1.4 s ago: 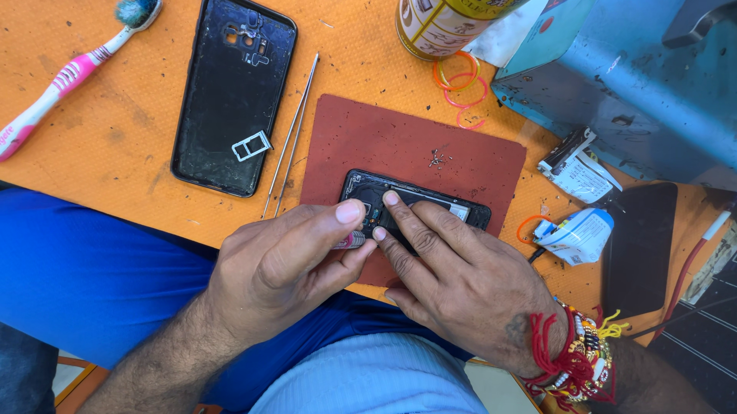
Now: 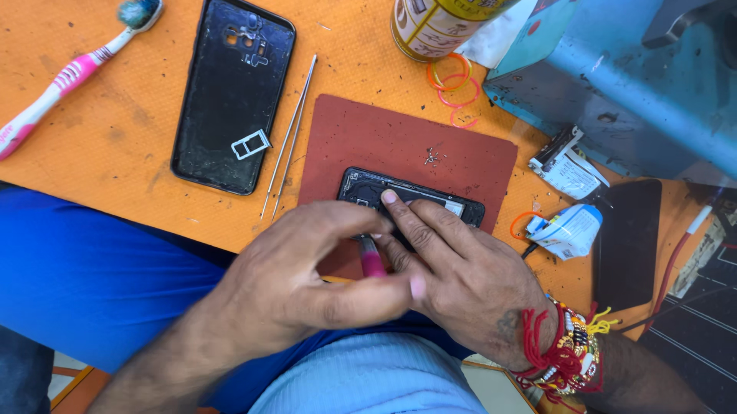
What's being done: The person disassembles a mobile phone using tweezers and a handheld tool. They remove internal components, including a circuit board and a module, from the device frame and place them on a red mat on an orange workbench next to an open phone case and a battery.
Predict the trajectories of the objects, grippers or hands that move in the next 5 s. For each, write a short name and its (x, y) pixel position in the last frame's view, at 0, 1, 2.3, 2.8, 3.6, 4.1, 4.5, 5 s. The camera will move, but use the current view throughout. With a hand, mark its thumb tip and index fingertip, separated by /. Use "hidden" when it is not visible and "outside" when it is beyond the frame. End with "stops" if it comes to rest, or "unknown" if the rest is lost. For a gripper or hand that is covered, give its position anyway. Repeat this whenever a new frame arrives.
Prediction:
pink precision screwdriver: (371, 260) (376, 248) (373, 245) (385, 287) (298, 194) (254, 152) (269, 143) (279, 148)
opened black smartphone: (410, 208) (410, 208) (410, 208) (410, 208) (410, 208) (415, 207) (382, 211) (370, 215)
left hand: (378, 310)/(416, 309) (380, 290)/(419, 276) (385, 289)/(429, 285) (373, 307)/(419, 327) (339, 223)/(302, 168) (316, 184)/(202, 96) (325, 176)/(215, 96) (331, 180)/(234, 95)
right hand: (411, 286)/(388, 227) (409, 277)/(390, 220) (406, 281)/(388, 220) (411, 282)/(392, 229) (450, 274)/(453, 206) (478, 267)/(486, 187) (448, 257)/(458, 179) (421, 280)/(438, 217)

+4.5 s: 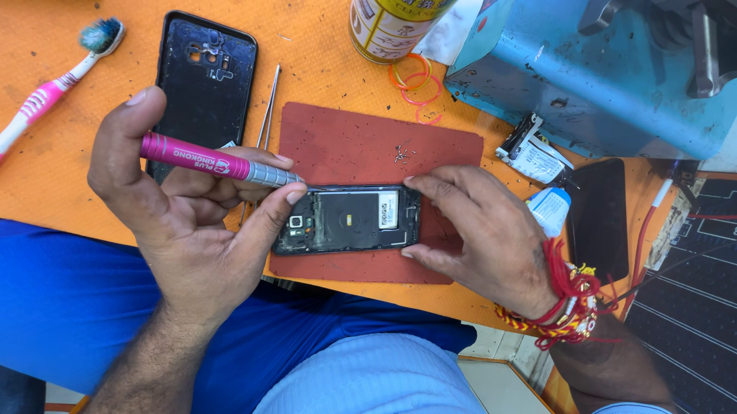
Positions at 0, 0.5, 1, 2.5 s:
pink precision screwdriver: (223, 163) (234, 168) (331, 109) (361, 151)
left hand: (285, 189)/(161, 125) (292, 193)/(179, 123) (373, 145)/(288, 62) (396, 185)/(341, 94)
right hand: (416, 256)/(416, 182) (391, 281)/(401, 219) (381, 274)/(408, 222) (381, 272)/(415, 225)

